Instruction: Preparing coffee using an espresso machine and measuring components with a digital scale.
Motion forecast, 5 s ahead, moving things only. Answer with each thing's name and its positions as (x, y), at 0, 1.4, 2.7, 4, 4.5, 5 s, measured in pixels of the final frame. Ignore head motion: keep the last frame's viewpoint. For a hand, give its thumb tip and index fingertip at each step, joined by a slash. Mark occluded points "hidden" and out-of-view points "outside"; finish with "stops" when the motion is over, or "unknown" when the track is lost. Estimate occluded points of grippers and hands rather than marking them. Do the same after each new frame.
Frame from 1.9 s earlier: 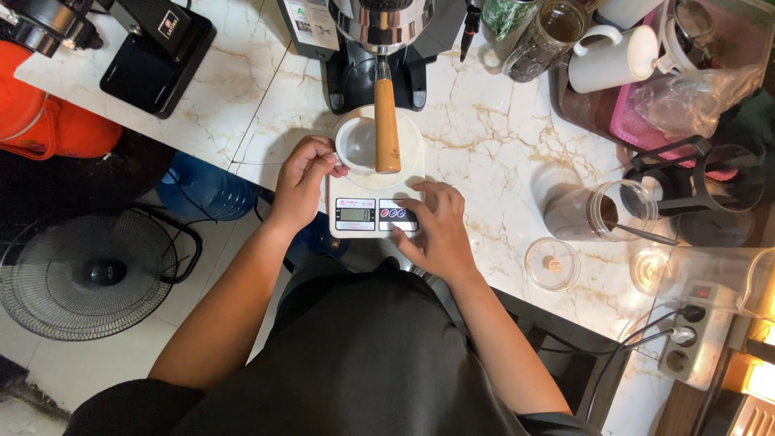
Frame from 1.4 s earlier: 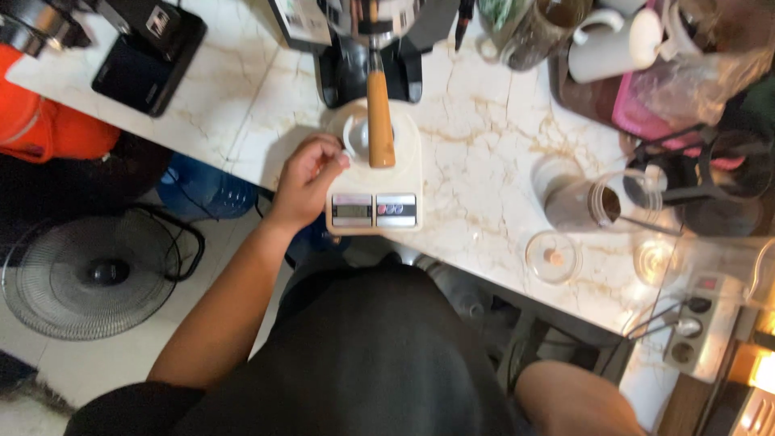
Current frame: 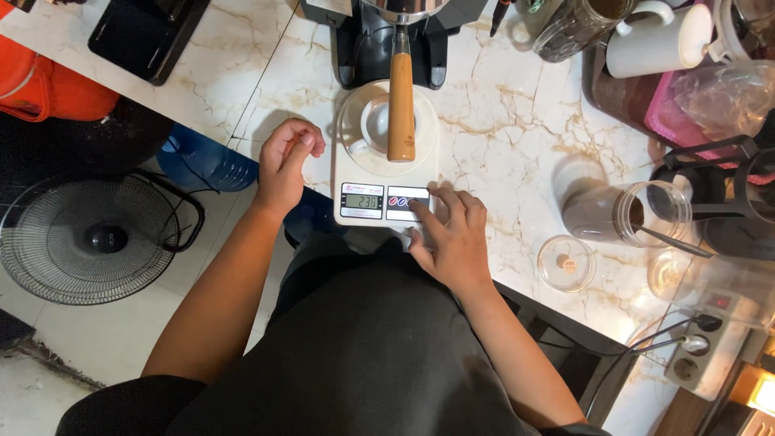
left hand: (310, 135)/(317, 139) (323, 141)/(324, 142) (322, 143)/(327, 143) (336, 153)/(344, 152) (347, 153)/(349, 148) (346, 151)/(350, 146)
right hand: (415, 234)/(414, 204) (428, 218)/(445, 185) (428, 217)/(445, 185) (426, 219)/(446, 187) (412, 227)/(438, 188) (414, 224)/(443, 188)

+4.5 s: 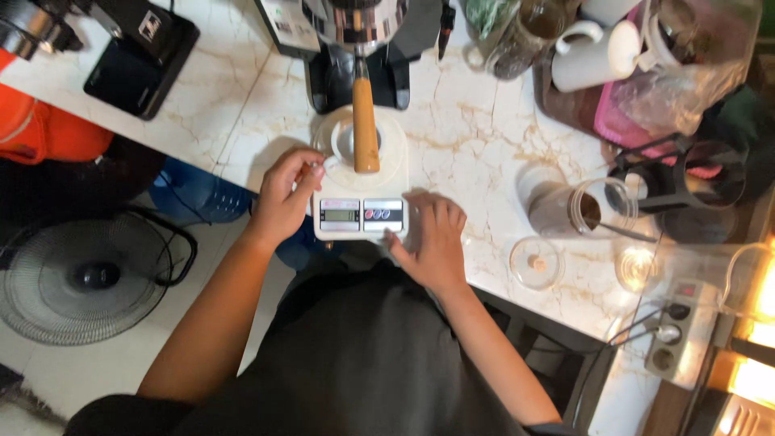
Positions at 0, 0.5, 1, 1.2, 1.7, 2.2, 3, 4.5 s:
portafilter with wooden handle: (364, 114) (364, 114) (364, 114) (364, 114) (341, 131) (308, 119) (255, 146) (263, 85)
left hand: (322, 170)/(325, 166) (321, 168)/(325, 164) (317, 144)/(314, 137) (356, 175)/(345, 157) (369, 171)/(338, 146) (316, 168)/(301, 133) (235, 172)/(241, 144) (274, 101)/(268, 76)
right hand: (387, 237)/(409, 198) (389, 234)/(414, 198) (424, 200)/(424, 180) (390, 162)/(401, 132) (293, 20)/outside (278, 10)/outside (367, 75)/outside outside

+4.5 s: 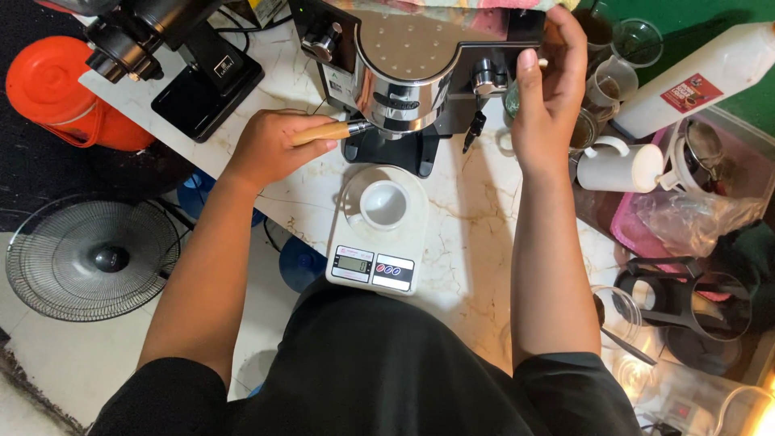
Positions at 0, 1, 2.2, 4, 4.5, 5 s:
white digital scale: (378, 235) (378, 235) (378, 235) (523, 264) (515, 256) (515, 256)
portafilter with wooden handle: (327, 131) (349, 163) (364, 202) stops
left hand: (334, 146)/(332, 121) (332, 162)/(362, 165) (350, 243)/(341, 184) (492, 311)/(510, 281) (497, 332)/(523, 299) (461, 336)/(473, 345)
right hand: (527, 55)/(552, 20) (503, 69)/(534, 30) (402, 251)/(439, 181) outside unknown

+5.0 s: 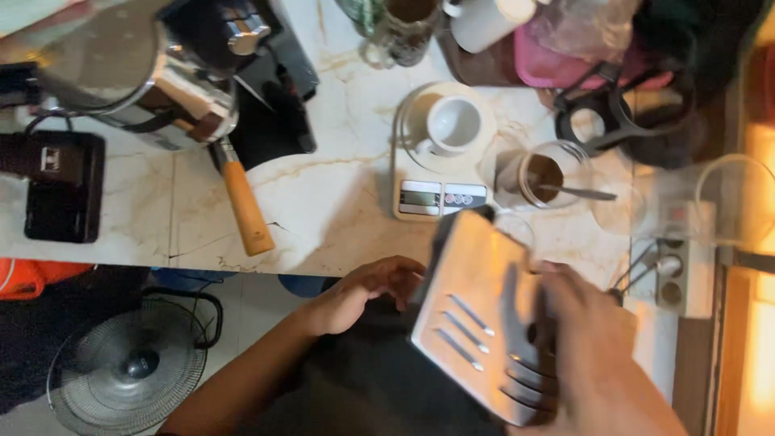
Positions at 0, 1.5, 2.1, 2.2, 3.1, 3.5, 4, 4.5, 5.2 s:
small white cup: (453, 124) (453, 124) (453, 124) (453, 124) (453, 124) (455, 129) (267, 215) (219, 207) (212, 211)
slotted metal drip tray: hidden (248, 167) (256, 183) (252, 189) (233, 218) stops
left hand: (390, 277)/(421, 274) (187, 186)/(148, 165) (188, 184)/(152, 158) (186, 195)/(149, 169) (148, 252)/(103, 239) (205, 267)/(172, 262) (148, 287)/(110, 281) (68, 272)/(13, 254) (68, 267)/(3, 252)

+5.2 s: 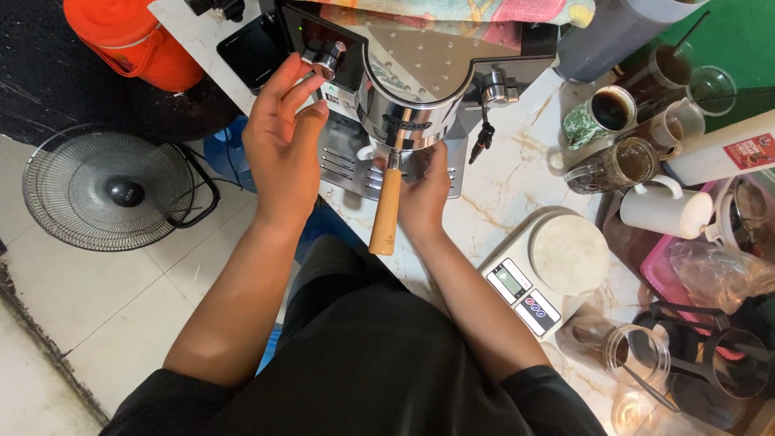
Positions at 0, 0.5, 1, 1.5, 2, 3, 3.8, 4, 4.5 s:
colorful patterned towel: (448, 10) (448, 10) (448, 10) (448, 10) (448, 10) outside (419, 18) (417, 25) (424, 26)
left hand: (321, 111)/(298, 62) (317, 132)/(309, 108) (315, 111)/(316, 105) (317, 106)/(316, 107) (324, 120)/(319, 109) (329, 118)/(324, 113) stops
right hand: (379, 164)/(415, 136) (420, 224)/(435, 210) (425, 258)/(436, 271) (430, 257)/(441, 272) (428, 254)/(428, 242) (564, 3)/(572, 28) unknown

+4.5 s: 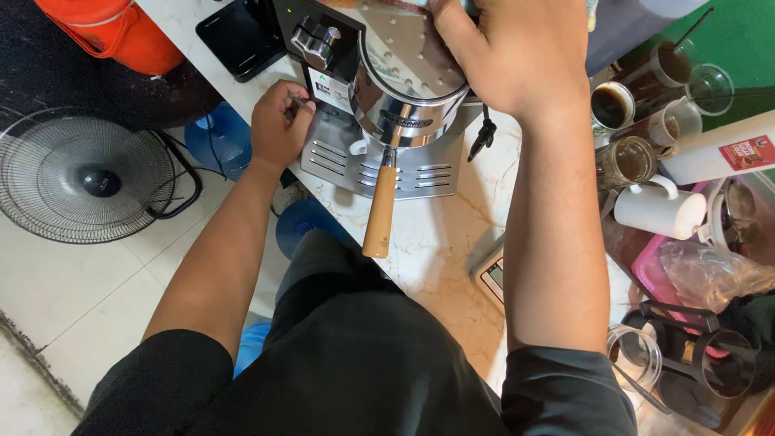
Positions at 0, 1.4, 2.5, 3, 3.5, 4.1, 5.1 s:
colorful patterned towel: (418, 4) (419, 3) hidden hidden hidden (352, 378) (259, 276)
left hand: (310, 104)/(304, 98) (308, 104)/(302, 99) (304, 105)/(303, 97) (305, 102)/(303, 94) (309, 102)/(304, 92) (238, 198)/(248, 194) (250, 249)/(259, 241)
right hand: (456, 11)/(452, 11) (451, 11)/(447, 9) (440, 3)/(443, 32) unknown

